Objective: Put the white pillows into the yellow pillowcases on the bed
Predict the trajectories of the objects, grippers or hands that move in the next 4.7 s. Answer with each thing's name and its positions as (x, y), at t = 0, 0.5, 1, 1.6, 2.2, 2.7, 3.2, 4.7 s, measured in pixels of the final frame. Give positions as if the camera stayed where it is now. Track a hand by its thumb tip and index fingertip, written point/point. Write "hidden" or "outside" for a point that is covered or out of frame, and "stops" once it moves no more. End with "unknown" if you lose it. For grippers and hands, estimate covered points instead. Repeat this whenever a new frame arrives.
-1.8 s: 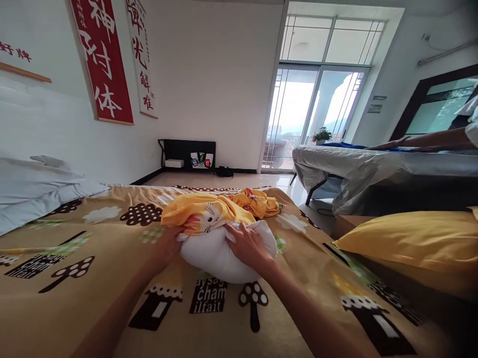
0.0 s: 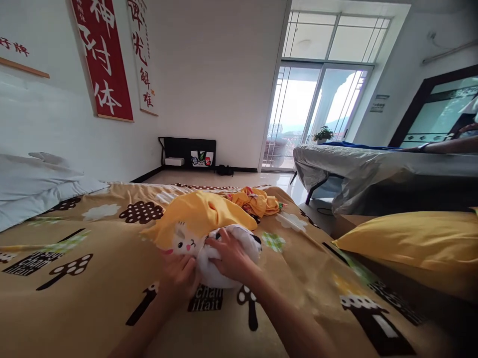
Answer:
white pillow with dark stripe: (224, 259) (209, 270) (214, 285) (196, 283) (173, 277) (165, 275) hidden (177, 212)
yellow bunny pillowcase: (198, 221) (190, 222) (184, 222) (179, 218) (172, 217) (172, 208) (162, 212) (153, 154)
left hand: (194, 268)/(195, 274) (207, 238)/(209, 224) (208, 242)/(215, 230) (209, 220)/(207, 226) (176, 240)/(188, 229) (168, 229)/(166, 230) (157, 237)/(156, 242) (120, 140)/(124, 153)
right hand: (213, 261)/(205, 244) (180, 319)/(169, 304) (252, 320)/(244, 303) (216, 285)/(203, 275) (168, 299)/(173, 301) (168, 267)/(166, 266) unknown

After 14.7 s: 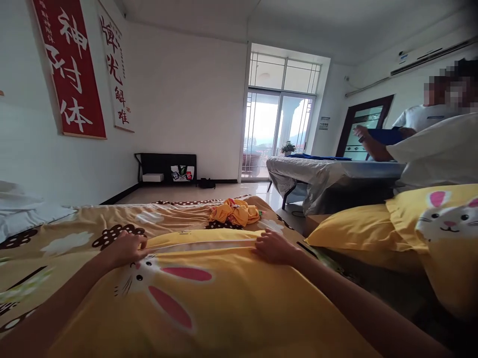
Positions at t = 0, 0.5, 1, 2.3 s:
white pillow with dark stripe: (202, 246) hidden hidden (184, 243)
yellow bunny pillowcase: (205, 293) (193, 277) (200, 279) (188, 289)
right hand: (250, 251)/(258, 252) (245, 235)/(249, 238) (244, 234)/(247, 236) (222, 254)/(229, 260)

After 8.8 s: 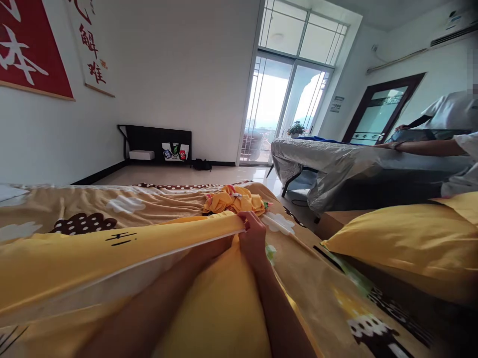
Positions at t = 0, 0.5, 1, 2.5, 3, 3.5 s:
white pillow with dark stripe: hidden (92, 307) (69, 318) hidden hidden (186, 317)
yellow bunny pillowcase: (164, 283) (152, 298) (134, 282) hidden hidden (142, 293)

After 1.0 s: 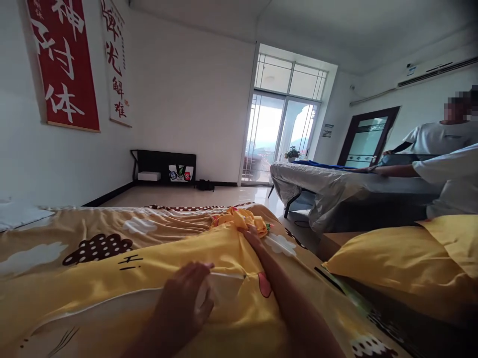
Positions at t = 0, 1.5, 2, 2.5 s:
white pillow with dark stripe: (127, 313) outside outside (207, 321)
yellow bunny pillowcase: (168, 288) (194, 350) (196, 353) (174, 299)
left hand: (208, 284)/(216, 269) (222, 206)/(203, 227) unknown

